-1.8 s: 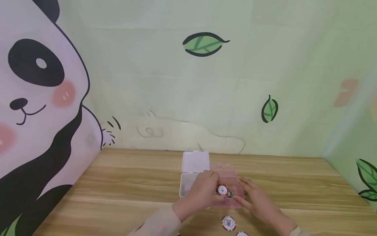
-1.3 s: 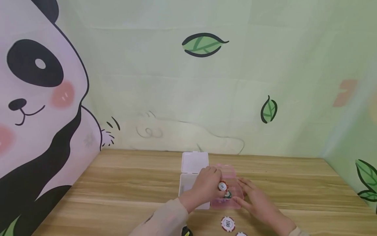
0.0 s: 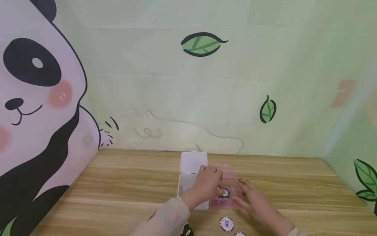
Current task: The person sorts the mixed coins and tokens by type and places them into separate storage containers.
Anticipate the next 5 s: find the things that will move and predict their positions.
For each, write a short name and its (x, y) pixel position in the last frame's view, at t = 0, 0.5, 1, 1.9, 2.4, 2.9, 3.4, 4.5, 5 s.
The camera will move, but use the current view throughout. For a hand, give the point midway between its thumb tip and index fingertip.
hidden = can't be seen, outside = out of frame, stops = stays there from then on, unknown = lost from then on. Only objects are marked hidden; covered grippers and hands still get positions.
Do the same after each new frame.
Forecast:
left hand: (216, 180) (216, 179) (219, 182) (223, 197) (232, 214) (234, 222) (234, 226) stops

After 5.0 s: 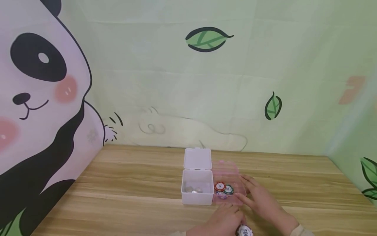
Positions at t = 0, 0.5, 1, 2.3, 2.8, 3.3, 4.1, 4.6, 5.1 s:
purple and white poker chip marked 500: (245, 232) (244, 231) (241, 226) (227, 197) (225, 189) (225, 186) (224, 188) (222, 190) (221, 189)
left hand: (235, 222) (236, 221) (236, 218) (221, 192) (218, 184) (219, 181) (219, 179) stops

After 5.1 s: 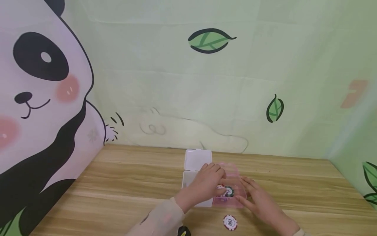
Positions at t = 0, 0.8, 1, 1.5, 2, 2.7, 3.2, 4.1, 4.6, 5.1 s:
red and white poker chip marked 100: (230, 223) (230, 223) (230, 223) (230, 223) (231, 222) (231, 223) (231, 224) (232, 223) (231, 216) (229, 211)
left hand: (220, 179) (223, 192) (225, 196) (226, 206) (227, 212) (225, 215) (225, 216) (227, 215) (225, 209) (223, 202)

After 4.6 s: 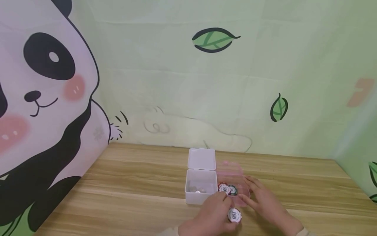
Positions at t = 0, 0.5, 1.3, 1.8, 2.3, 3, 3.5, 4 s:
red and white poker chip marked 100: (234, 215) (232, 209) (228, 192) (229, 186) (230, 184) (230, 185) (232, 187) (234, 188)
left hand: (228, 208) (226, 201) (222, 187) (223, 181) (224, 179) (224, 180) (224, 179) (223, 177)

